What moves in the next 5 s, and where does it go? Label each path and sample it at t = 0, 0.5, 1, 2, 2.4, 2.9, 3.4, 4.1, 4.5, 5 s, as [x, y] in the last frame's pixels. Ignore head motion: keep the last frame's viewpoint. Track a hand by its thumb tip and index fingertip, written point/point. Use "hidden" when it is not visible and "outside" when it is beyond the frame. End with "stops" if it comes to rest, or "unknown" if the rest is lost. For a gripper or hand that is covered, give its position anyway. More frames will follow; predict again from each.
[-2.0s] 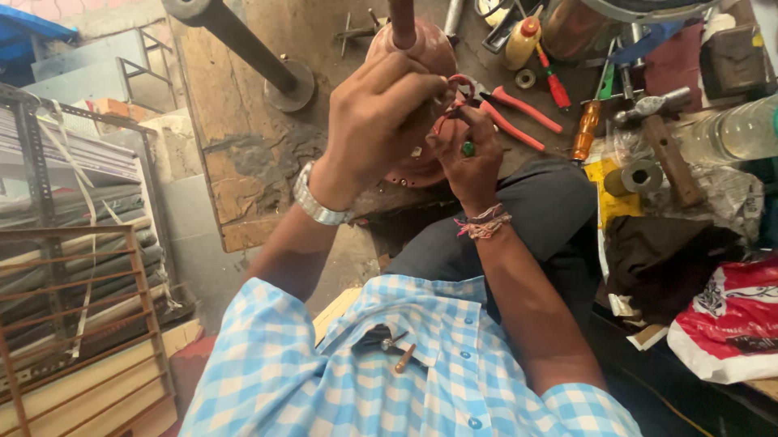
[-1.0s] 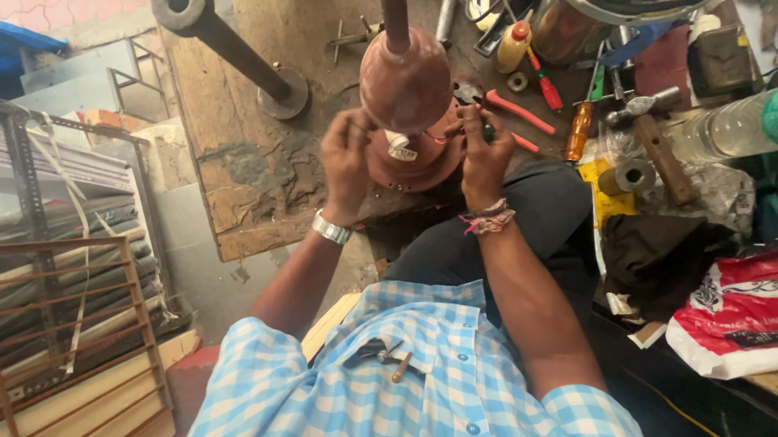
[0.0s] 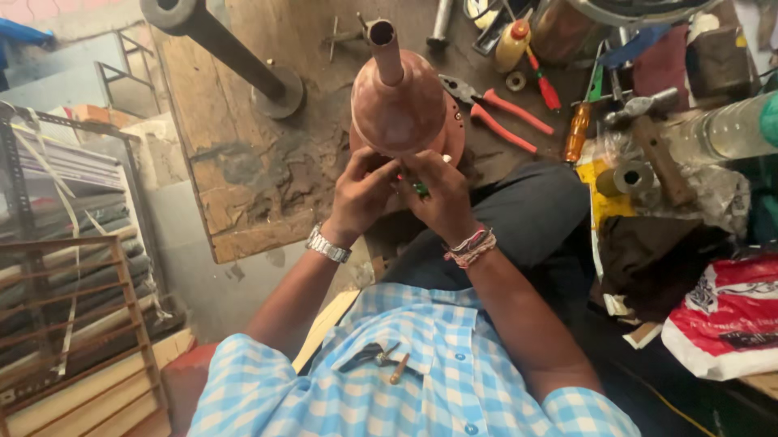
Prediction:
pinkish-brown lamp stand with pole: [399, 112] [400, 105] [397, 117] [387, 108] [393, 117] [389, 120] [390, 121] [380, 123] [387, 116] [385, 113]
small green screwdriver: [417, 187] [481, 169] [450, 203] hidden hidden [421, 79] hidden hidden hidden hidden
left hand: [393, 178]/[401, 160] [400, 136]/[387, 113] [393, 139]/[389, 133] [373, 98]/[361, 65] [386, 114]/[379, 89] [395, 136]/[379, 104] [385, 140]/[382, 112] [350, 124]/[362, 111] [356, 158]/[364, 158] [354, 169]/[356, 154]
right hand: [399, 179]/[401, 157] [457, 152]/[453, 150] [417, 197]/[418, 187] [396, 96]/[390, 99] [391, 95]/[386, 85] [398, 97]/[400, 83] [397, 102]/[395, 90] [396, 133]/[402, 94] [385, 137]/[397, 95] [392, 137]/[408, 94]

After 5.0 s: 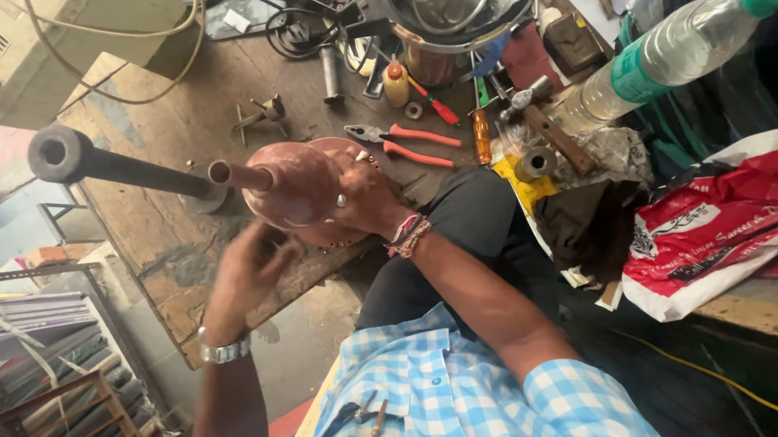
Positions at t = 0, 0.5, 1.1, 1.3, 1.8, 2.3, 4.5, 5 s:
pinkish-brown lamp stand with pole: [299, 186] [316, 179] [334, 184] [335, 185] [343, 198] [323, 207] hidden hidden
small green screwdriver: hidden [401, 171] [394, 171] [393, 167] [395, 165] [399, 165] [407, 149] [400, 151]
left hand: [287, 244]/[286, 229] [301, 158]/[273, 116] [321, 180]/[304, 149] [327, 181]/[309, 156] [278, 143]/[269, 160] [309, 161]/[284, 151] unknown
right hand: [313, 204]/[315, 163] [379, 165]/[382, 146] [376, 168]/[376, 156] [378, 168]/[376, 154] [379, 166]/[380, 152] [381, 165]/[382, 151] [383, 146]/[388, 134] [376, 150]/[379, 141]

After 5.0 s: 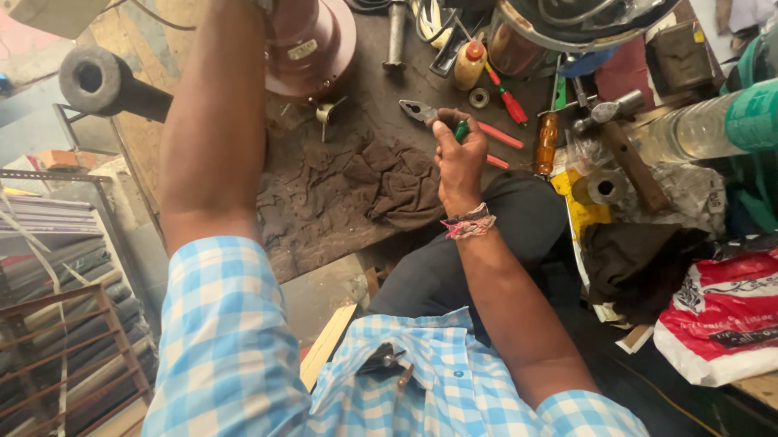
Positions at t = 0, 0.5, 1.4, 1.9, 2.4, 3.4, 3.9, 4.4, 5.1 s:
small green screwdriver: [461, 130] [458, 132] [512, 115] [500, 123] stops
right hand: [437, 123]/[442, 115] [434, 128]/[439, 118] [514, 122]/[520, 115] [539, 134]/[545, 118] [591, 259]/[604, 251] [582, 255]/[589, 250] [572, 261]/[603, 246] stops

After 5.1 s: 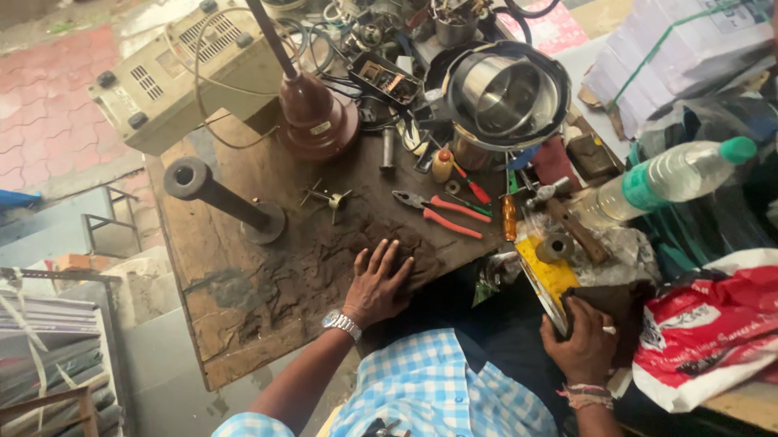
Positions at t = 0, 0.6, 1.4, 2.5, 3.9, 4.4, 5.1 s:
red-handled pliers: [435, 209] [435, 209] [435, 209] [435, 222] [456, 232] [455, 233] [452, 223]
dark brown rag: [395, 249] [395, 249] [391, 247] [402, 240] hidden hidden [406, 225]
small steel mixer jar with black base: [501, 95] [501, 95] [470, 100] [389, 235] [359, 243] [366, 236] [403, 230]
left hand: [406, 299]/[411, 259] [415, 298]/[407, 253] [393, 283]/[398, 263] [401, 243]/[404, 233] [343, 236]/[354, 224] [348, 232]/[359, 218] [410, 234]/[409, 233]
right hand: [548, 316]/[571, 300] [528, 261]/[561, 236] [450, 146]/[500, 70] [456, 255]/[459, 235] [459, 250]/[453, 243] [449, 267]/[449, 253] [472, 296]/[474, 284]

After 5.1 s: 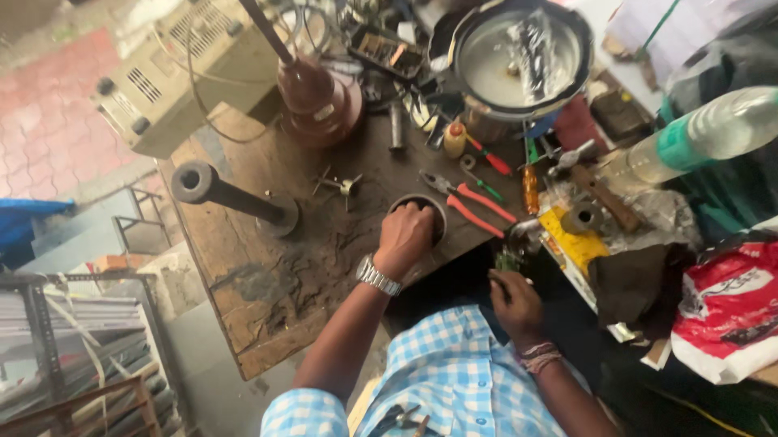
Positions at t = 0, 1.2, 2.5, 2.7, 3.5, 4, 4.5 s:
dark brown rag: [421, 214] [420, 216] [320, 207] [324, 220] stops
small steel mixer jar with black base: [418, 220] [417, 224] [329, 228] [331, 230] [340, 249] stops
pressure cooker lid: [520, 57] [520, 57] [520, 57] [520, 57] [520, 57] [526, 76] [440, 240]
black handle in clear plastic wrap: [535, 55] [535, 55] [535, 55] [535, 55] [535, 55] [538, 68] [434, 254]
left hand: [425, 223]/[424, 222] [422, 224]/[422, 221] [331, 233]/[289, 191] [348, 221]/[319, 178] [510, 93]/[525, 115] [504, 105]/[518, 122] [392, 239]/[383, 253]
right hand: [494, 281]/[496, 269] [516, 274]/[514, 266] [514, 269]/[512, 260] [514, 270]/[511, 261] [520, 270]/[519, 261] [518, 270]/[515, 262] [511, 272]/[508, 263]

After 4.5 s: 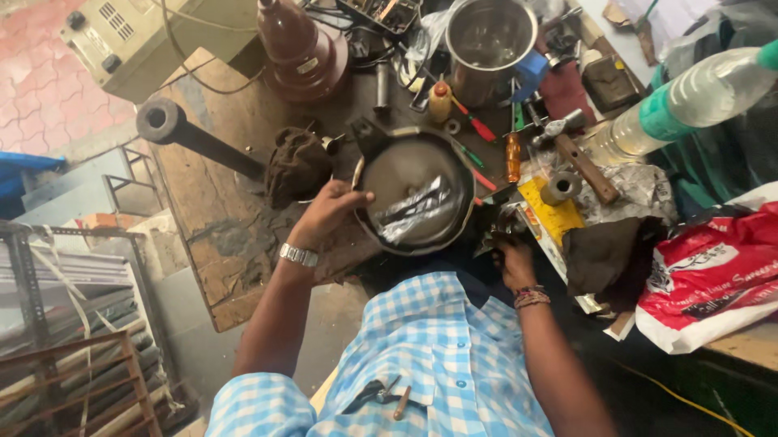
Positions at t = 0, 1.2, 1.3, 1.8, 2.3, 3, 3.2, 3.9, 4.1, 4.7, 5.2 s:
pressure cooker lid: [415, 192] [372, 187] stops
black handle in clear plastic wrap: [411, 209] [405, 194] [405, 196] [407, 194] [392, 186] [427, 185] [433, 184] [440, 203] [443, 195] [451, 191] [440, 200]
left hand: [371, 193]/[361, 207] [400, 216]/[399, 190] [403, 213]/[397, 186] [397, 215]/[377, 174] [369, 181]/[368, 166] [387, 178]/[378, 182] [393, 179]/[381, 171] [391, 179]/[390, 173] [362, 159]/[365, 155] [377, 167]/[375, 166] [387, 186]/[397, 181]
right hand: [494, 238]/[492, 229] [471, 230]/[473, 222] [438, 230]/[442, 214] [416, 204]/[423, 175] [441, 192]/[436, 177] [451, 199]/[457, 180] [455, 201]/[467, 185] [467, 199]/[468, 188] [480, 192]/[478, 183] [468, 201]/[486, 188] [479, 203]/[476, 195]

